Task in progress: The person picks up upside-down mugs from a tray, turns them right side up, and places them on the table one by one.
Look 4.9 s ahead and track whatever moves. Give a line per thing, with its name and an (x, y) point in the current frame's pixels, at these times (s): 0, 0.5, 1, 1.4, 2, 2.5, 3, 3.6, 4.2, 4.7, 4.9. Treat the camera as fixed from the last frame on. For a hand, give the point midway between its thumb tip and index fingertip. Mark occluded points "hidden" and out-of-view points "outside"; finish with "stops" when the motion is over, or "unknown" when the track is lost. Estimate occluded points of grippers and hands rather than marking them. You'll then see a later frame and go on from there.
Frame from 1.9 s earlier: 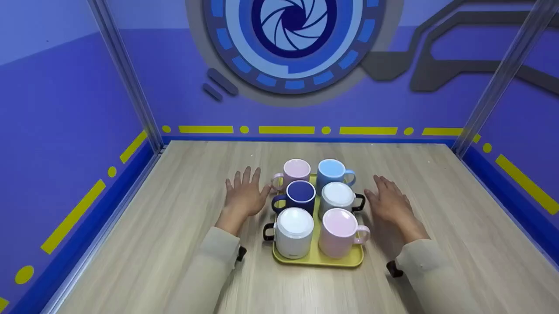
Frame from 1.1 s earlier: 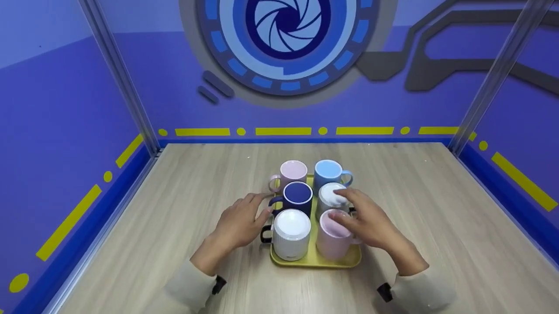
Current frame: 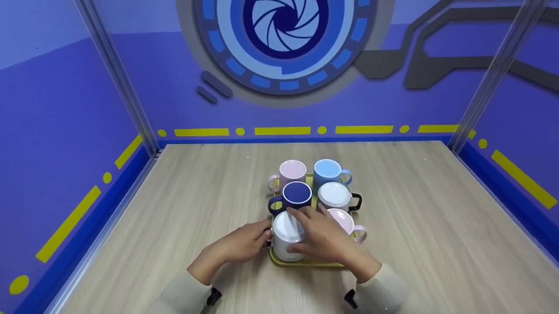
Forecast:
white ribbed mug with black rim and handle: (287, 236) (288, 236) (294, 224) (299, 216) (312, 205) (323, 207) stops
left hand: (276, 237) (276, 234) (279, 222) (282, 214) (293, 206) (303, 207) (304, 207) (304, 220) (305, 222) (305, 228) (306, 227)
right hand: (291, 232) (291, 230) (296, 215) (304, 203) (318, 206) (327, 208) (327, 209) (330, 203) (329, 204) (340, 195) (344, 192)

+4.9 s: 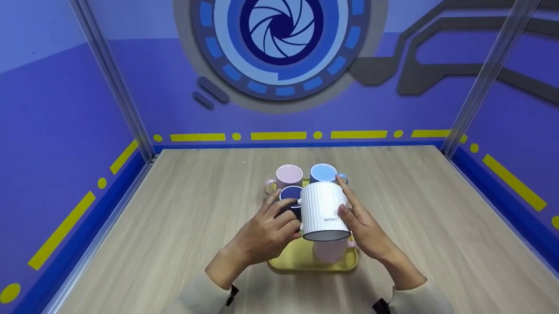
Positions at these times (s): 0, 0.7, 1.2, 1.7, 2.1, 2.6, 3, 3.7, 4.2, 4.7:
white ribbed mug with black rim and handle: (324, 211) (315, 207) (321, 205) (320, 210) (319, 213) (319, 215) (314, 215) (310, 216) (310, 218) (303, 213)
left hand: (303, 231) (294, 218) (298, 218) (295, 212) (297, 211) (296, 211) (292, 212) (289, 212) (289, 213) (282, 210)
right hand: (341, 196) (338, 208) (329, 212) (327, 216) (326, 217) (327, 219) (343, 219) (360, 238) (356, 247) (355, 251)

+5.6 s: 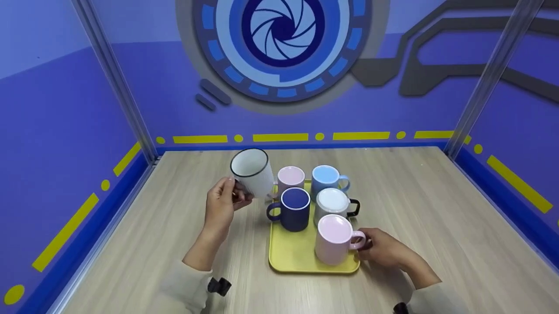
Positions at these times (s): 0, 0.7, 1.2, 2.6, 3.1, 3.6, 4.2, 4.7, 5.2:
white ribbed mug with black rim and handle: (253, 173) (223, 176) (222, 182) stops
left hand: (241, 187) (224, 191) (224, 194) (222, 197) (218, 201) (258, 216) (301, 243) (321, 242) (330, 244)
right hand: (355, 254) (356, 254) (356, 254) (356, 254) (356, 254) (358, 255) (358, 246) (355, 242) (356, 241)

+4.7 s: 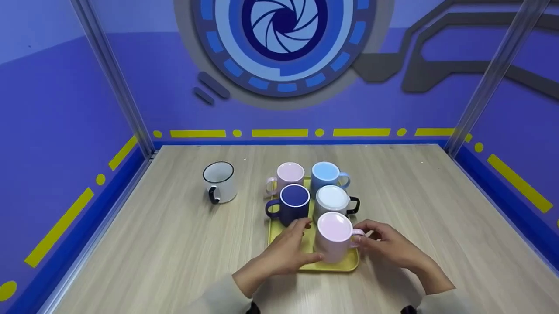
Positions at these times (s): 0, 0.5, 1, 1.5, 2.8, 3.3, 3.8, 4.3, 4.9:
large pink mug: (334, 236) (334, 236) (332, 237) (331, 232) (311, 233) (313, 231) (315, 231) (316, 236) (312, 229)
left hand: (321, 240) (329, 242) (331, 241) (330, 235) (310, 233) (308, 235) (312, 239) (314, 240) (307, 234)
right hand: (355, 240) (356, 239) (354, 238) (354, 234) (336, 231) (338, 228) (339, 227) (341, 228) (342, 252)

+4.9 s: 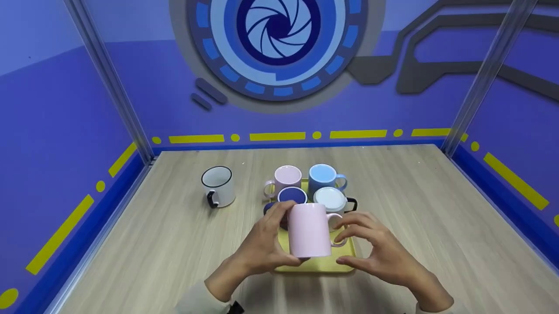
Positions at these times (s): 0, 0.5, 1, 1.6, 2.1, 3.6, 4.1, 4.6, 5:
large pink mug: (309, 230) (309, 234) (311, 241) (312, 245) (315, 241) (318, 243) (319, 243) (323, 238) (339, 222)
left hand: (304, 235) (306, 235) (308, 233) (310, 220) (318, 246) (312, 253) (284, 246) (273, 248) (272, 250)
right hand: (339, 253) (336, 255) (336, 251) (338, 247) (340, 243) (341, 238) (342, 238) (347, 235) (362, 220)

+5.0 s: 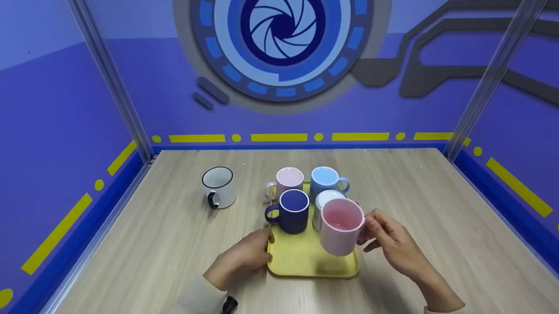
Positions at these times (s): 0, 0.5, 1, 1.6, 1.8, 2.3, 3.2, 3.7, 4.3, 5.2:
large pink mug: (341, 227) (368, 193) (382, 178) (376, 180) (373, 182) stops
left hand: (273, 253) (274, 254) (274, 253) (275, 253) (275, 253) (275, 253) (275, 253) (276, 250) (270, 232) (320, 226)
right hand: (366, 225) (391, 198) (401, 189) (388, 191) (385, 193) (379, 194) (382, 198) (384, 206) (367, 217) (362, 210)

